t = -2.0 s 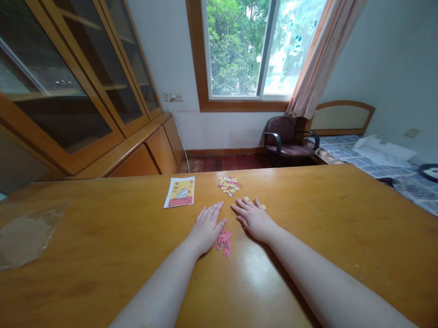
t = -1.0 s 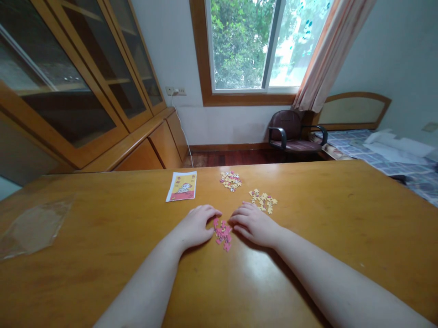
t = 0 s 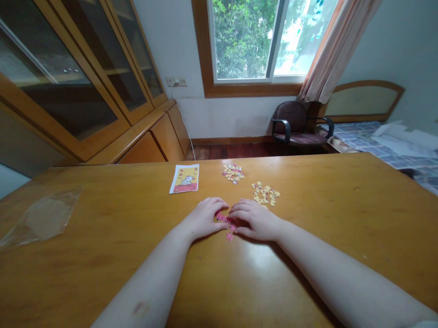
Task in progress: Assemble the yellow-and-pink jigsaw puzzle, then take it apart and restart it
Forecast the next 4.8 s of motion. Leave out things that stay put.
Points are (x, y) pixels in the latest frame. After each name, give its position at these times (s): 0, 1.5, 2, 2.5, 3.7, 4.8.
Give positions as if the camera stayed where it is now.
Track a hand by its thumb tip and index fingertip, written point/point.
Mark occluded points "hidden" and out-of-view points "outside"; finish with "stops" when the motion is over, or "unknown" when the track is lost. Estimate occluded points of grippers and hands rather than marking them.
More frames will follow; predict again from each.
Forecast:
left hand: (228, 225)/(230, 210) (222, 213)/(226, 210) (221, 211)/(229, 204) (217, 207)/(225, 204) (233, 217)/(233, 213) (222, 207)/(226, 206)
right hand: (234, 232)/(228, 221) (237, 217)/(234, 218) (237, 217)/(234, 218) (237, 216)/(234, 218) (239, 221)/(237, 220) (242, 207)/(242, 209)

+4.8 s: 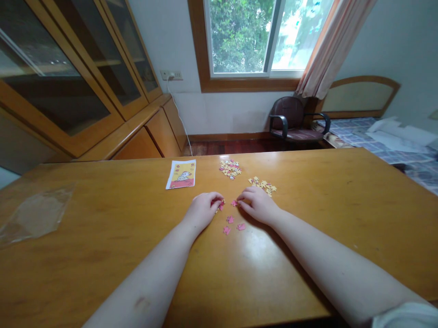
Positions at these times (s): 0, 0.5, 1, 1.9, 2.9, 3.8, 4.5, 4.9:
pink patterned puzzle piece: (230, 219) (230, 219) (230, 219) hidden (226, 210) (225, 210) (220, 210) (219, 211)
left hand: (219, 202)/(223, 201) (220, 207)/(217, 208) (221, 207)/(220, 206) (224, 222)/(222, 221) (226, 210)/(225, 208) (224, 210)/(223, 208) (218, 213)/(220, 213) (221, 212)/(219, 211)
right hand: (239, 202)/(238, 203) (237, 204)/(236, 205) (230, 245)/(226, 236) (231, 222)/(228, 220) (231, 225)/(230, 224) (231, 224)/(230, 223) (231, 223)/(230, 223) (232, 219)/(233, 220)

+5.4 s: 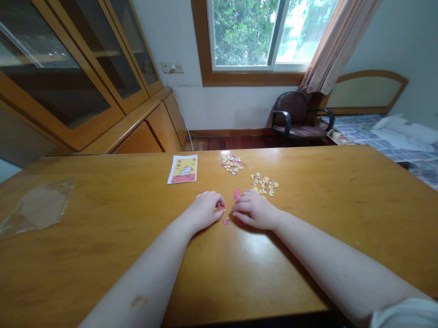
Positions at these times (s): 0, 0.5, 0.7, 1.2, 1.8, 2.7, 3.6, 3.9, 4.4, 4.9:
pink patterned puzzle piece: (222, 208) (223, 199) (224, 200) (227, 215) (226, 217) stops
left hand: (221, 210)/(222, 209) (223, 203)/(226, 202) (224, 201)/(227, 201) (227, 212)/(228, 212) (226, 213)/(227, 214) (224, 214)/(224, 216) (212, 205)/(205, 200) (212, 208)/(210, 208) (214, 198)/(219, 199) (219, 208)/(219, 208)
right hand: (234, 215)/(235, 216) (234, 219)/(233, 220) (233, 232)/(229, 227) (233, 233)/(228, 227) (233, 232)/(228, 227) (233, 233)/(228, 227) (235, 208)/(233, 208) (239, 198)/(239, 201) (244, 192)/(246, 199) (243, 193)/(245, 200)

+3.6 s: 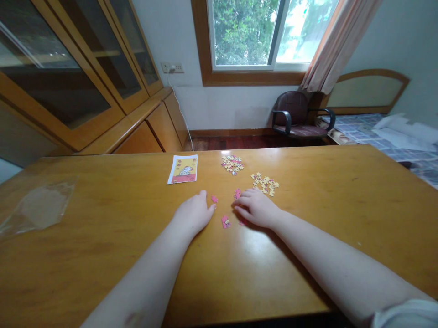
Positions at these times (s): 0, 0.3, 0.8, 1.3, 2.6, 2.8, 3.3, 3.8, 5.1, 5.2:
pink edge puzzle piece: hidden (216, 209) (216, 209) (222, 209) (224, 209) (226, 210) (225, 214) (225, 216) stops
left hand: (213, 206)/(206, 200) (213, 208)/(211, 208) (214, 198)/(219, 199) (219, 208)/(220, 208) (220, 210)/(223, 209) (223, 210)/(225, 210) (222, 214)/(223, 214) (221, 213)/(222, 214) (222, 231)/(222, 216) (223, 230)/(222, 215)
right hand: (236, 208)/(234, 208) (240, 198)/(240, 201) (245, 192)/(247, 199) (243, 193)/(246, 200) (234, 223)/(234, 224) (233, 227)/(229, 226) (233, 228)/(227, 226) (232, 230)/(227, 226) (246, 222)/(247, 220) (244, 218)/(246, 216)

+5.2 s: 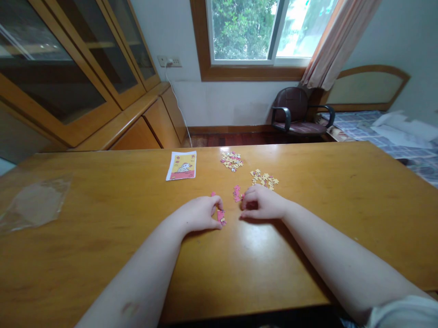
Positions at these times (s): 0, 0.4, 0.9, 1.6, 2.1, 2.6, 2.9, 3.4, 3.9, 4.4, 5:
small pink puzzle piece: (237, 198) (237, 198) (236, 199) (236, 199) (231, 202) (225, 199) stops
pink patterned puzzle piece: hidden hidden hidden hidden hidden (235, 201) (235, 203) (238, 204) (237, 206) (242, 206) (243, 209)
left hand: (221, 226)/(221, 212) (223, 203)/(221, 202) (231, 208)/(235, 201) (232, 215)/(237, 200) (230, 206)/(232, 202) (226, 200)/(225, 200) (233, 211)/(234, 213) (252, 233)/(245, 234) (268, 267)/(259, 256) (268, 270)/(255, 263) (268, 265)/(252, 259)
right hand: (243, 215)/(245, 213) (245, 192)/(243, 192) (243, 192)/(242, 195) (247, 196)/(243, 195) (243, 194)/(242, 193) (239, 200)/(236, 201) (236, 205)/(234, 202) (237, 207)/(239, 203) (237, 209)/(238, 203) (242, 206)/(240, 206) (242, 207)/(241, 211)

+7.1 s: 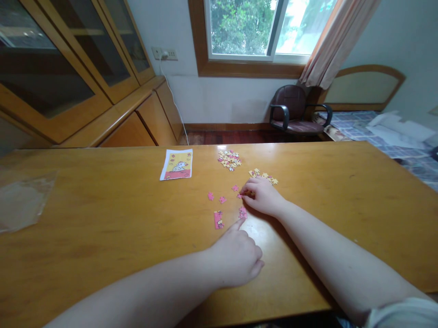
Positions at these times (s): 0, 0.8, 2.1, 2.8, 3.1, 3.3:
pink-and-yellow puzzle piece: (240, 196) (237, 200) (237, 205) (238, 206) stops
right hand: (244, 196)/(242, 197) (238, 201)/(241, 200) (240, 204)/(238, 207) (241, 205)/(239, 208) (241, 207)/(240, 210) (243, 208)/(242, 210)

